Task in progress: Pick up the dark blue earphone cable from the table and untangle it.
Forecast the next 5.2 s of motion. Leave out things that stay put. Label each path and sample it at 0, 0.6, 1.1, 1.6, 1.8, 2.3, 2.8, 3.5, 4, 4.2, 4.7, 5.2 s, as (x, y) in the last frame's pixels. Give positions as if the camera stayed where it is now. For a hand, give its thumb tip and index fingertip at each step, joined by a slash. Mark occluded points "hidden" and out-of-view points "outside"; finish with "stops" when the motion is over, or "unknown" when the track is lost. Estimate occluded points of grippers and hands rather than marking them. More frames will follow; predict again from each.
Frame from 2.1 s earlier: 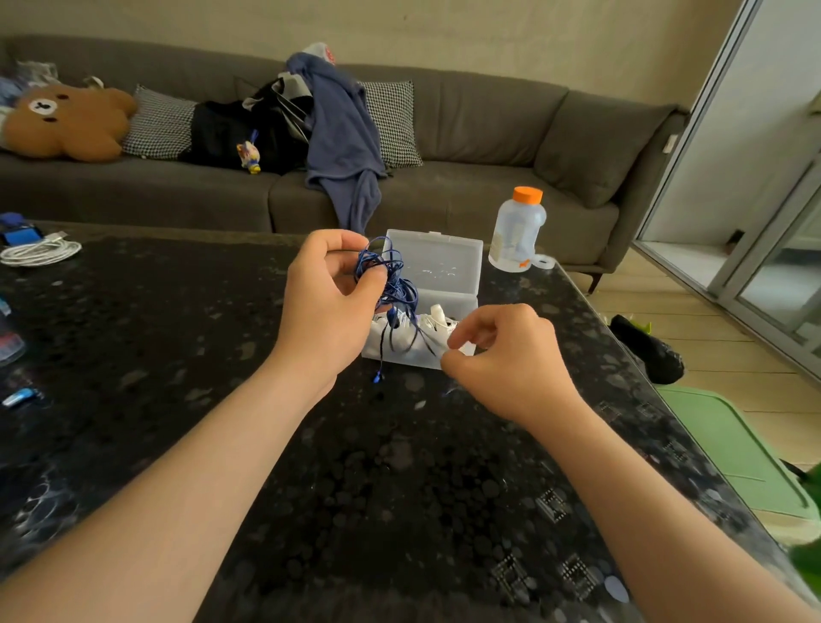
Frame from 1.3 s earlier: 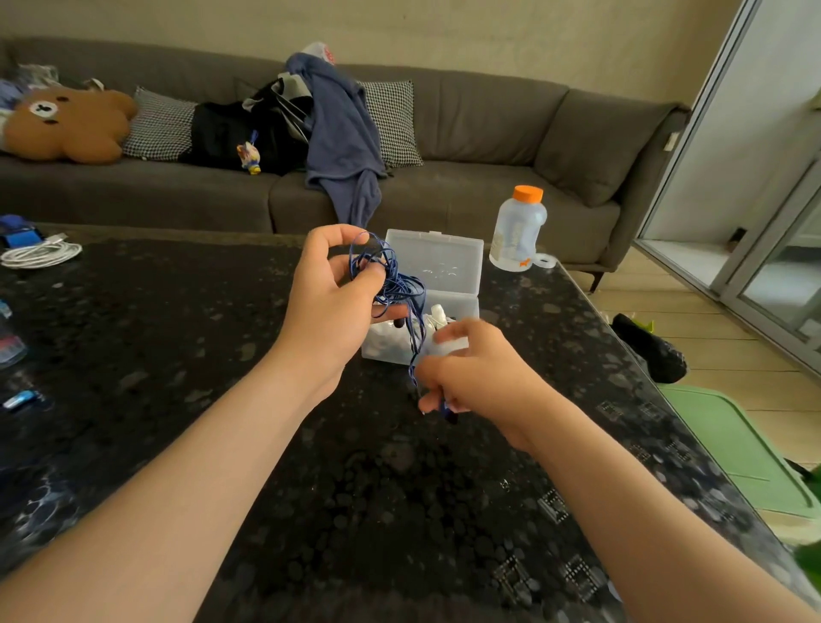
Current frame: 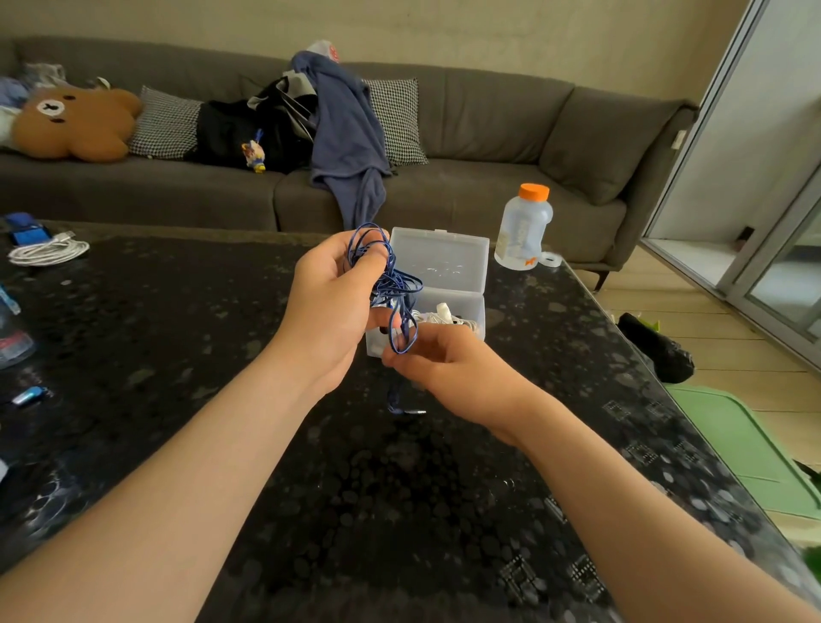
dark blue earphone cable: (391, 285) (364, 287) (399, 298) (421, 307) (426, 308) (429, 323) (433, 332) (448, 350) (411, 362) (409, 360) (425, 341) (423, 333)
left hand: (378, 246)/(393, 237) (331, 240)/(335, 234) (375, 261)/(378, 251) (398, 290)/(432, 282) (423, 308)/(433, 289) (423, 313)/(427, 306) (409, 296)/(435, 294) (446, 340)/(439, 345) (421, 291)/(420, 319) (421, 290)/(426, 314) (418, 339)/(421, 341) (440, 317)/(427, 343)
right hand: (397, 359)/(385, 356) (423, 326)/(429, 331) (429, 349)/(411, 345) (477, 314)/(435, 321) (485, 272)/(437, 322) (450, 318)/(441, 334) (469, 324)/(456, 328) (464, 324)/(451, 326) (462, 344)/(432, 318) (433, 321)/(430, 336) (477, 278)/(469, 287) (488, 271)/(459, 309)

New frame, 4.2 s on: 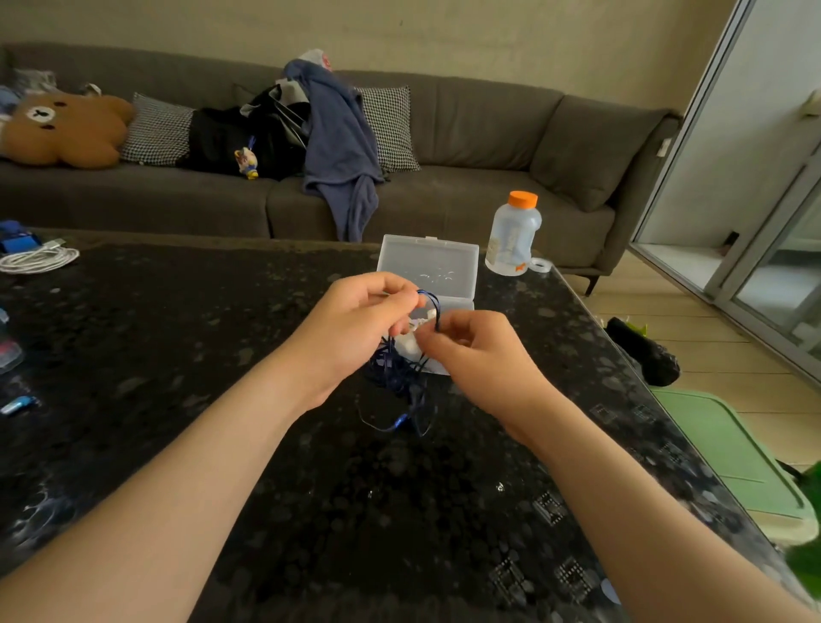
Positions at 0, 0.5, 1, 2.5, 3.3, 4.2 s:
dark blue earphone cable: (399, 366) (414, 348) (413, 340) (404, 329) (418, 307) (414, 323)
left hand: (410, 297)/(415, 321) (408, 345)/(411, 347) (429, 324)/(417, 349) (402, 348)/(410, 306) (417, 305)/(418, 299) (418, 305)/(416, 309)
right hand: (422, 328)/(419, 342) (465, 286)/(457, 294) (475, 279)/(448, 316) (434, 322)/(422, 354) (436, 318)/(422, 328) (439, 322)/(435, 325)

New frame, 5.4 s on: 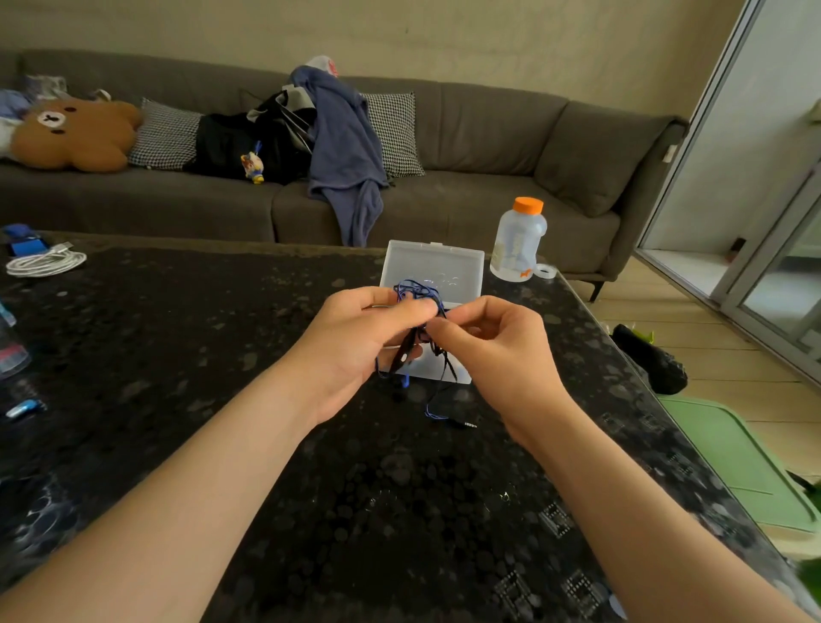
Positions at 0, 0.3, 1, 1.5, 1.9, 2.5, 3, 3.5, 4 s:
dark blue earphone cable: (418, 319) (415, 319) (401, 316) (400, 319) (411, 308) (410, 313) (411, 310) (427, 317) (428, 322)
left hand: (422, 306)/(427, 303) (421, 322)/(420, 296) (398, 293)/(410, 300) (421, 302)/(416, 296) (402, 313)/(408, 292) (410, 345)/(416, 298) (423, 339)/(409, 286) (392, 356)/(414, 311) (392, 321)/(411, 313)
right hand: (435, 322)/(444, 326) (436, 316)/(427, 308) (466, 321)/(477, 300) (413, 327)/(423, 332) (445, 326)/(433, 333) (443, 322)/(429, 333) (436, 337)/(454, 312) (495, 351)/(455, 309) (468, 331)/(439, 321)

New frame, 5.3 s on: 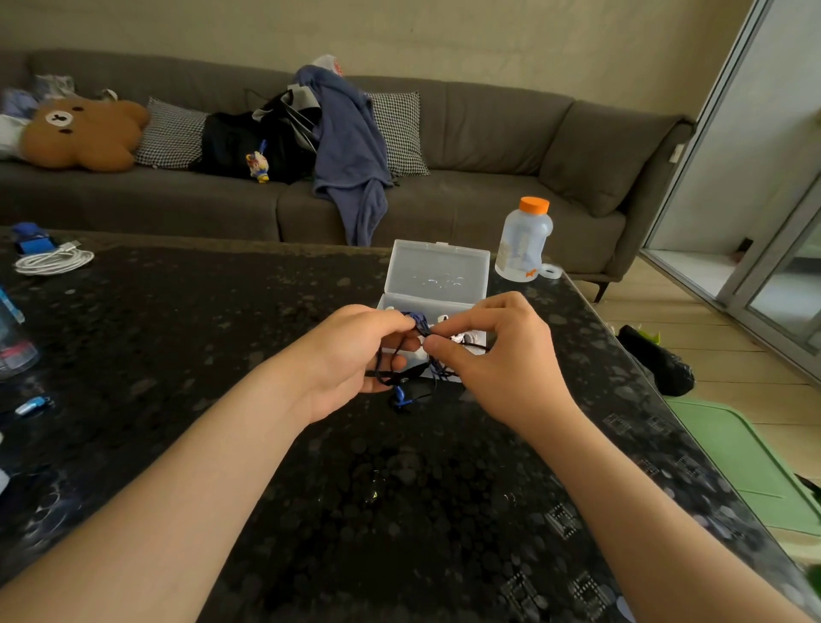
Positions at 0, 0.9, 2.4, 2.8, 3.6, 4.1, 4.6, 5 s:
dark blue earphone cable: (417, 347) (426, 347) (419, 352) (408, 350) (400, 351) (421, 351) (417, 355) (417, 362)
left hand: (409, 319)/(424, 329) (406, 343)/(413, 358) (382, 361)/(396, 338) (369, 327)/(386, 310) (376, 314)/(379, 294) (427, 334)/(431, 342) (405, 328)/(427, 338) (415, 329)/(426, 343)
right hand: (424, 339)/(431, 327) (452, 323)/(448, 330) (445, 343)/(465, 337) (436, 321)/(476, 349) (424, 349)/(416, 367) (439, 339)/(423, 354) (435, 330)/(450, 326) (434, 333)/(433, 315)

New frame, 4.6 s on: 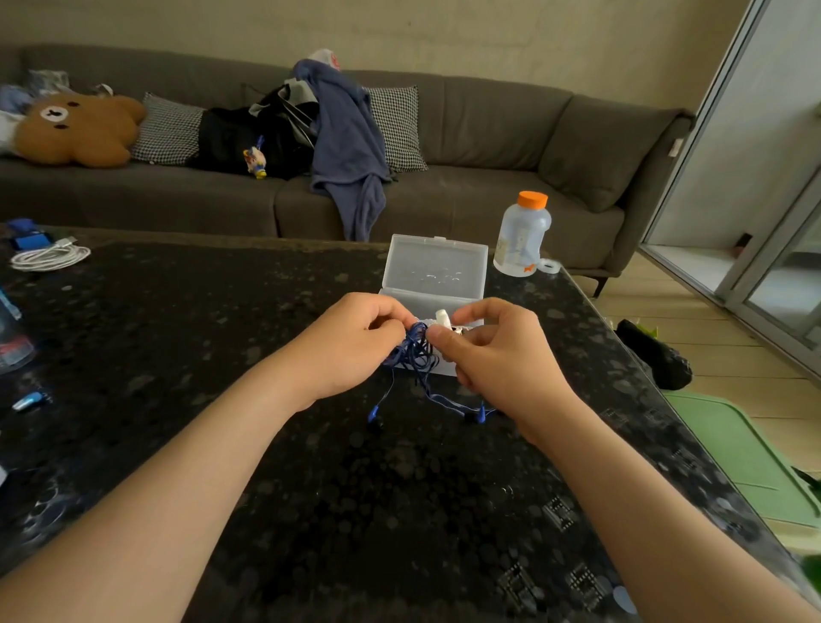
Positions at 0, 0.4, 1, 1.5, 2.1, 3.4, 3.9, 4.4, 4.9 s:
dark blue earphone cable: (414, 349) (414, 356) (413, 354) (436, 348) (428, 351) (426, 339) (424, 347) (393, 331) (387, 330)
left hand: (402, 322)/(425, 332) (412, 323)/(423, 337) (407, 317)/(412, 342) (420, 326)/(431, 336) (406, 339)/(401, 353) (419, 324)/(425, 329) (420, 303)/(425, 338) (395, 297)/(412, 321) (382, 302)/(406, 322)
right hand: (432, 324)/(448, 321) (432, 327)/(430, 310) (433, 333)/(431, 331) (445, 319)/(451, 299) (471, 306)/(451, 297) (460, 318)/(441, 325) (445, 306)/(443, 320) (481, 323)/(462, 330) (411, 353)/(401, 340)

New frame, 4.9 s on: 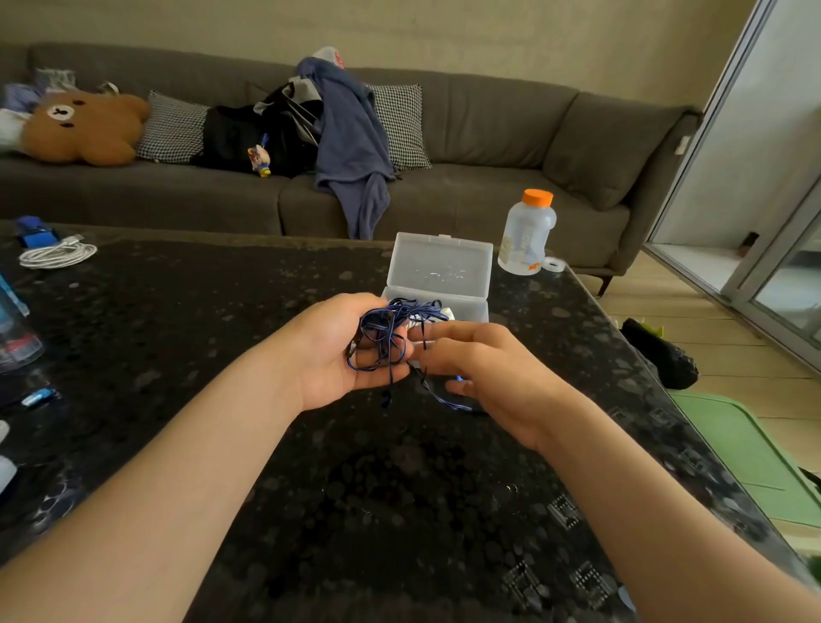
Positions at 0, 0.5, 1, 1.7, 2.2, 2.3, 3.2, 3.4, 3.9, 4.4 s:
dark blue earphone cable: (393, 328) (401, 329) (416, 329) (420, 341) (427, 344) stops
left hand: (388, 300)/(411, 320) (406, 303)/(418, 321) (412, 306)/(419, 305) (406, 317)/(405, 306) (423, 328)/(436, 310) (426, 331)/(432, 317) (399, 318)/(422, 321) (418, 303)/(427, 323) (431, 335)/(429, 329) (425, 314)/(429, 316)
right hand: (416, 351)/(406, 338) (434, 326)/(425, 317) (436, 333)/(431, 332) (444, 320)/(426, 345) (453, 317)/(430, 335) (452, 323)/(431, 340) (457, 325)/(440, 338) (449, 321)/(436, 334) (450, 321)/(432, 335) (451, 319)/(429, 337)

